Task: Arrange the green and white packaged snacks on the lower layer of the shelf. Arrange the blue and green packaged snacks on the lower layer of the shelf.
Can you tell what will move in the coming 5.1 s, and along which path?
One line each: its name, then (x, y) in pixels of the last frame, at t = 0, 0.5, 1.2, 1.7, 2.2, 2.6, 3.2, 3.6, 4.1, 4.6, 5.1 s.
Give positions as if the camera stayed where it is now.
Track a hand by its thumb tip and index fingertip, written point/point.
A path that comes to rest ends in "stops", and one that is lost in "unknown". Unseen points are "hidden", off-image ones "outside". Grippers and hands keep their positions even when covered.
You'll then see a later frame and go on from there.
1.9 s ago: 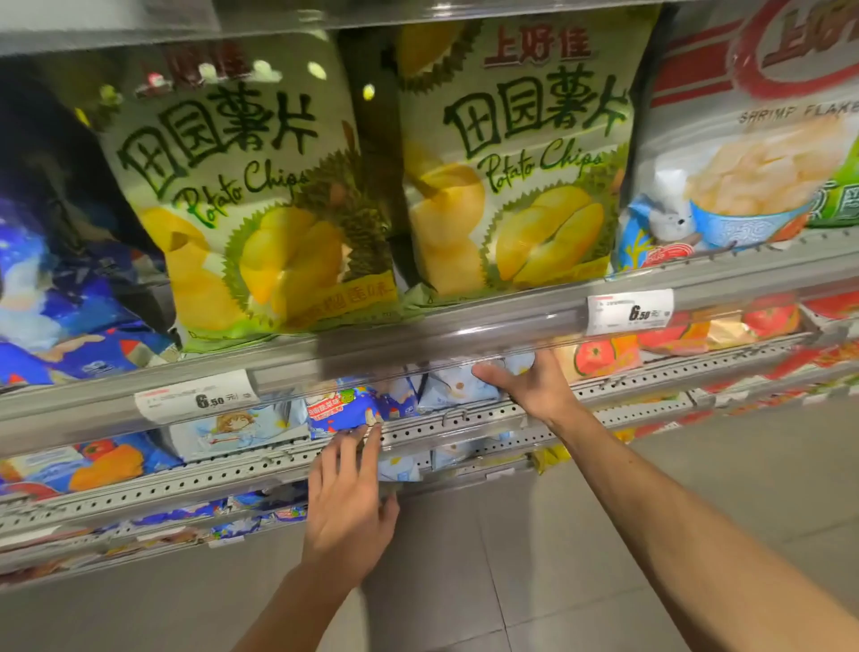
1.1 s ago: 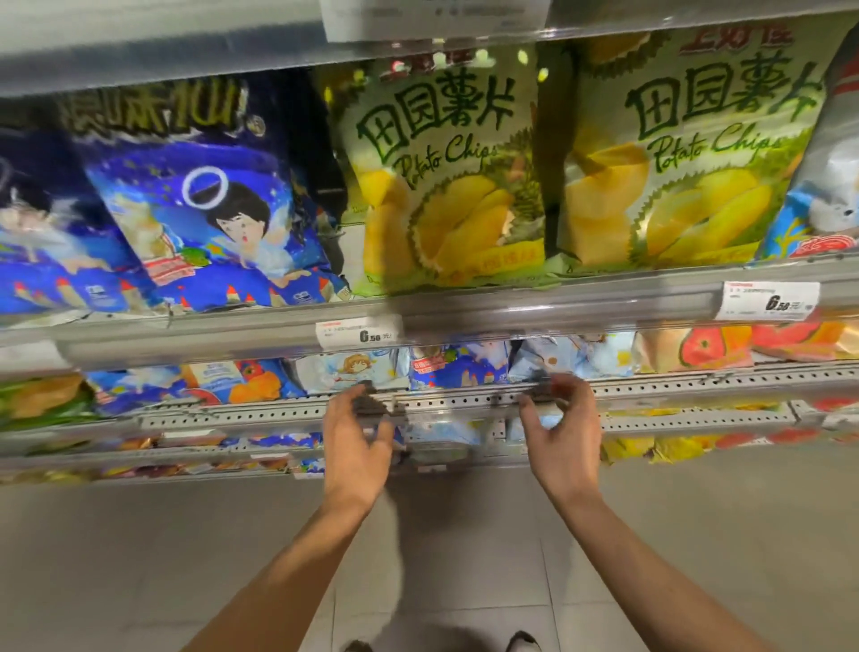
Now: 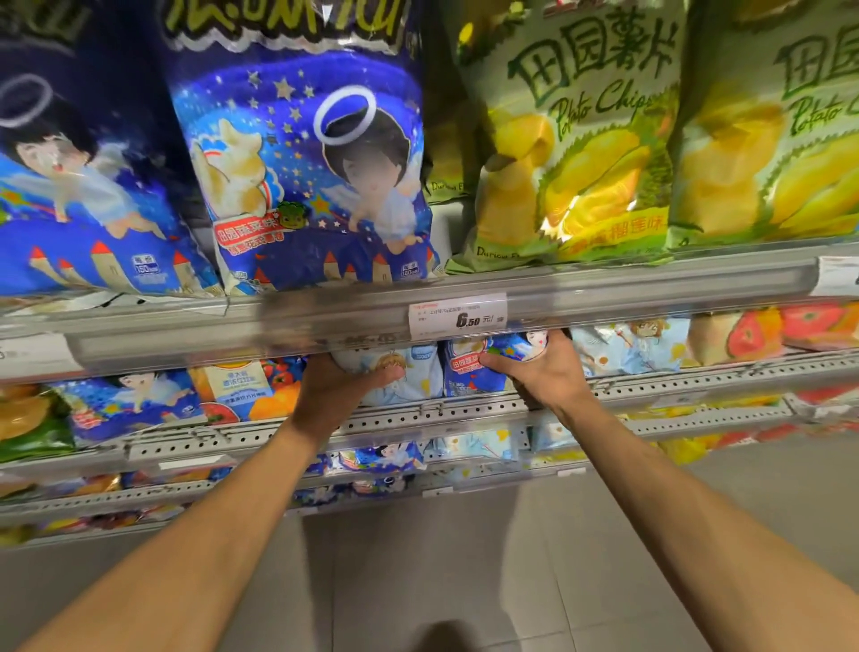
light blue snack bag: (389, 368) (379, 371) (507, 359) (496, 359) (529, 357) stops
dark blue Lonely God snack bag: (490, 360) (490, 360) (648, 390) (632, 408) (425, 401) (382, 379) (359, 371) (382, 375) (405, 366) stops
left hand: (398, 372)/(381, 336) (384, 365)/(358, 336) (528, 346)/(489, 349) (520, 373)/(500, 362) (296, 496)/(287, 438) (275, 480)/(255, 405) (280, 484)/(257, 414) (278, 490)/(255, 416) (128, 454)/(126, 422) (126, 402)/(53, 401) (120, 385)/(74, 387)
right hand: (479, 360)/(516, 339) (484, 348)/(527, 330) (631, 438)/(652, 398) (623, 473)/(633, 427) (415, 439)/(446, 395) (374, 373)/(418, 341) (375, 351)/(392, 346) (374, 378)/(416, 352) (337, 436)/(352, 421) (202, 404)/(279, 365) (201, 383)/(264, 378)

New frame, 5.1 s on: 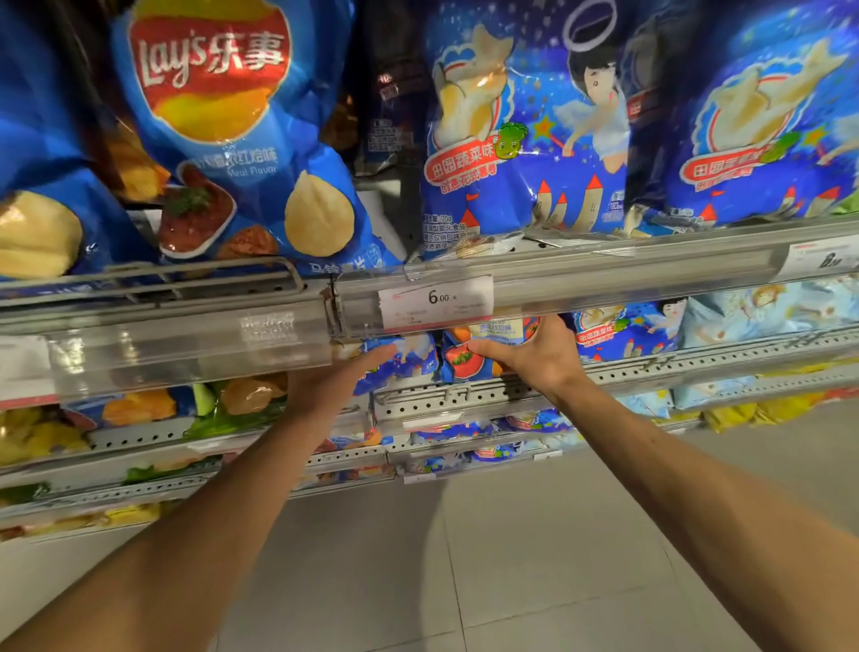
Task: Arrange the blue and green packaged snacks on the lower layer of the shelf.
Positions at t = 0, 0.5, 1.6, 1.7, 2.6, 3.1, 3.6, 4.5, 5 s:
blue Lay's chip bag: (490, 345) (536, 361) (615, 394) (607, 396) (383, 360) (388, 359) (378, 362) (436, 354) (436, 354)
dark blue Lonely God snack bag: (396, 359) (409, 363) (494, 347) (488, 347) (518, 339) stops
green Lay's cucumber chip bag: (242, 403) (242, 403) (242, 403) (242, 403) (242, 403) (242, 403) (242, 403) (238, 394) (252, 381)
left hand: (395, 344)/(354, 347) (405, 352)/(371, 336) (508, 344)/(475, 360) (494, 355)/(472, 348) (212, 514)/(184, 454) (227, 504)/(184, 435) (223, 502)/(173, 428) (45, 444)/(21, 402) (97, 390)/(90, 397)
right hand: (468, 341)/(502, 337) (524, 381)/(555, 341) (617, 442)/(623, 404) (610, 448)/(613, 410) (343, 366)/(397, 327) (344, 368)/(383, 344) (328, 382)/(384, 360) (198, 417)/(262, 378) (182, 392)/(268, 347)

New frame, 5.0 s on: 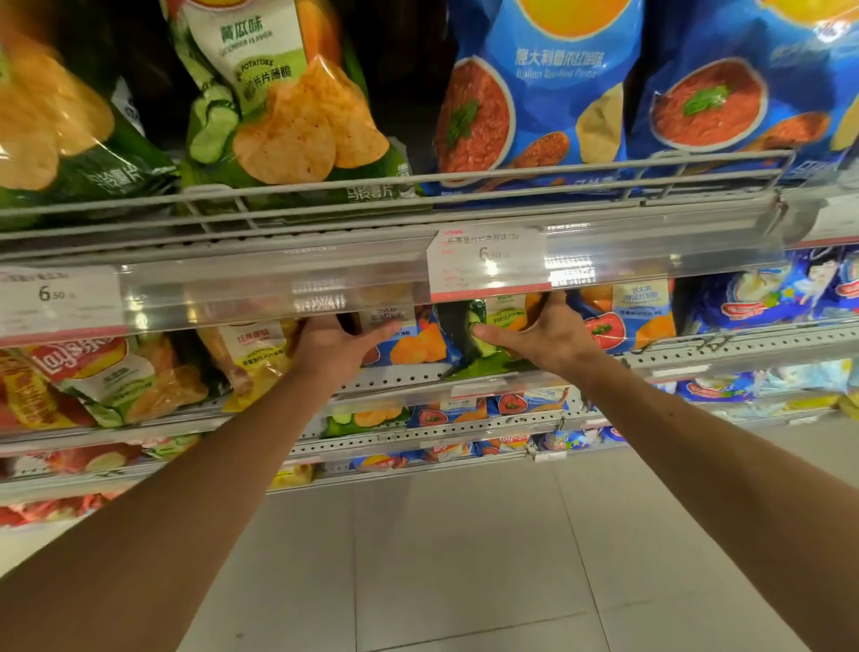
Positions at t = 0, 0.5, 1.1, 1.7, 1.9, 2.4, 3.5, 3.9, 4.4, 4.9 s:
green Lay's cucumber chip bag: (499, 329) (501, 331) (596, 362) (669, 377) (678, 379) (661, 382) (415, 352) (405, 354) (396, 354) (409, 347)
blue Lay's chip bag: (403, 339) (407, 341) (447, 339) (485, 329) (484, 330) (526, 323) (522, 332) stops
left hand: (397, 324)/(379, 334) (398, 322)/(369, 347) (439, 326)/(402, 313) (477, 315)/(450, 323) (470, 310)/(435, 314) (528, 316)/(503, 312) (233, 469)/(211, 409) (241, 480)/(218, 413) (244, 482)/(211, 406) (101, 416)/(28, 389)
right hand: (477, 328)/(520, 296) (487, 327)/(512, 319) (588, 389)/(619, 352) (666, 423)/(694, 391) (677, 425)/(705, 392) (654, 432)/(681, 391) (383, 356)/(424, 326) (384, 350)/(420, 321) (381, 363)/(428, 334) (274, 386)/(319, 342)

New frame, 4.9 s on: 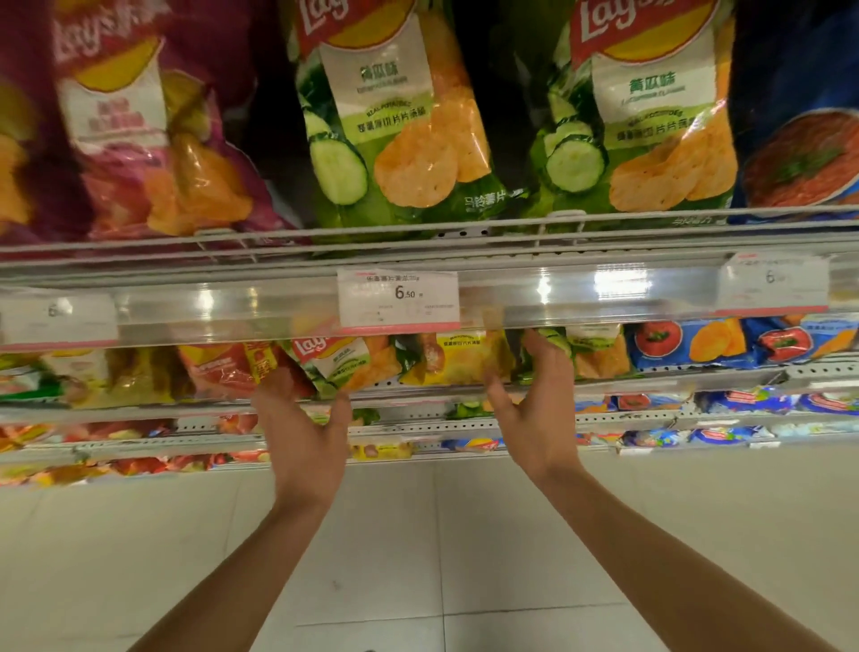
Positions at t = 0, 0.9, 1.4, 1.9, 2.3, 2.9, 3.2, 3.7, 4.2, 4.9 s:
yellow Lay's chip bag: (459, 356) (442, 352) (472, 369) (615, 418) (641, 433) (563, 421) (389, 405) (339, 360) (351, 358) (340, 361)
green Lay's cucumber chip bag: (345, 362) (323, 361) (331, 361) (427, 353) (477, 345) (482, 353) stops
left hand: (347, 390)/(304, 365) (321, 341)/(298, 335) (323, 347)/(302, 336) (421, 330)/(371, 319) (482, 330)/(433, 319) (413, 386)/(402, 362) (245, 435)/(241, 402) (202, 463)/(191, 412) (204, 473)/(192, 414) (157, 460)/(150, 410)
right hand: (487, 375)/(520, 337) (416, 356)/(474, 322) (448, 384)/(499, 358) (589, 467)/(631, 428) (619, 489)/(656, 438) (542, 480)/(585, 431) (359, 449)/(413, 409) (318, 368)/(369, 332) (329, 373)/(389, 345) (294, 405)/(324, 386)

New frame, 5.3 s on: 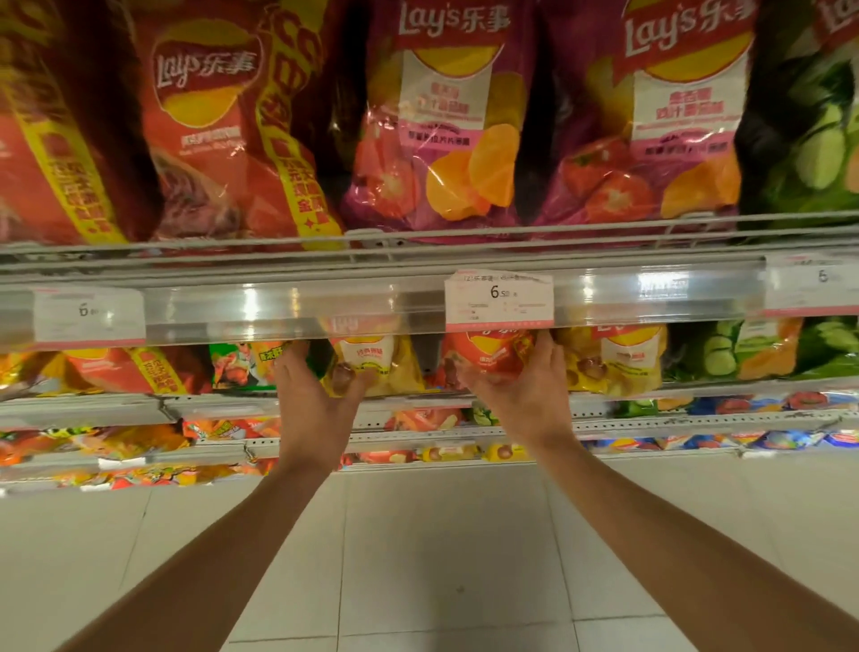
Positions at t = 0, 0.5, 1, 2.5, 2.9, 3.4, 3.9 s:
red Lay's barbecue chip bag: (486, 355) (482, 359) (480, 360) (645, 430) (518, 424) (428, 371) (412, 360)
yellow Lay's chip bag: (372, 358) (381, 357) (366, 360) (522, 346) (533, 356) stops
left hand: (369, 374)/(326, 346) (390, 365)/(376, 344) (371, 355)/(352, 338) (536, 370)/(509, 339) (394, 395)/(400, 373) (282, 450)/(274, 392) (287, 450)/(269, 384)
right hand: (457, 371)/(525, 321) (452, 363)/(514, 318) (446, 357)/(512, 327) (605, 485)/(679, 448) (473, 490)/(542, 437) (360, 390)/(441, 355) (358, 367)/(427, 335)

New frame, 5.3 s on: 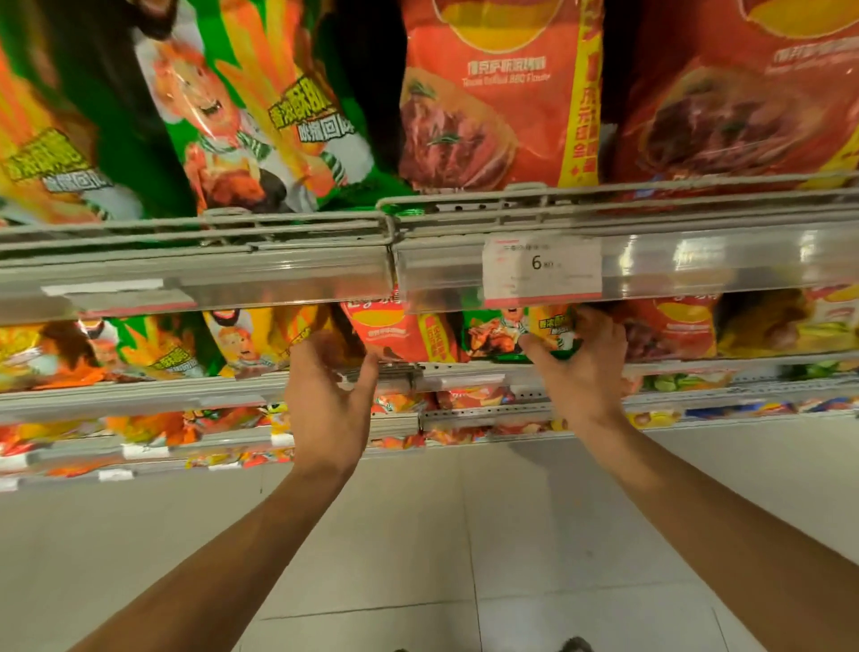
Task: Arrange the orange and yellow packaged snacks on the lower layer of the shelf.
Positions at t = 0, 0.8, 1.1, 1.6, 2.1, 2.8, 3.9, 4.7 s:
green Orion potato stick bag: (517, 332) (512, 332) (522, 330) (602, 362) (697, 391) (603, 403) (395, 325) (405, 325)
red Lay's barbecue chip bag: (403, 332) (411, 330) (417, 330) (452, 338) (565, 325) (530, 328) stops
left hand: (378, 349)/(345, 340) (433, 331)/(407, 328) (436, 331)/(406, 307) (473, 338)/(417, 304) (577, 325)/(525, 296) (505, 356)/(477, 329) (299, 442)/(278, 375) (307, 432)/(275, 365)
right hand: (518, 339)/(559, 320) (489, 312)/(513, 299) (504, 322)/(548, 290) (578, 402)/(626, 357) (664, 460)/(717, 421) (584, 479)/(627, 430) (380, 328)/(411, 311) (384, 348)/(431, 315)

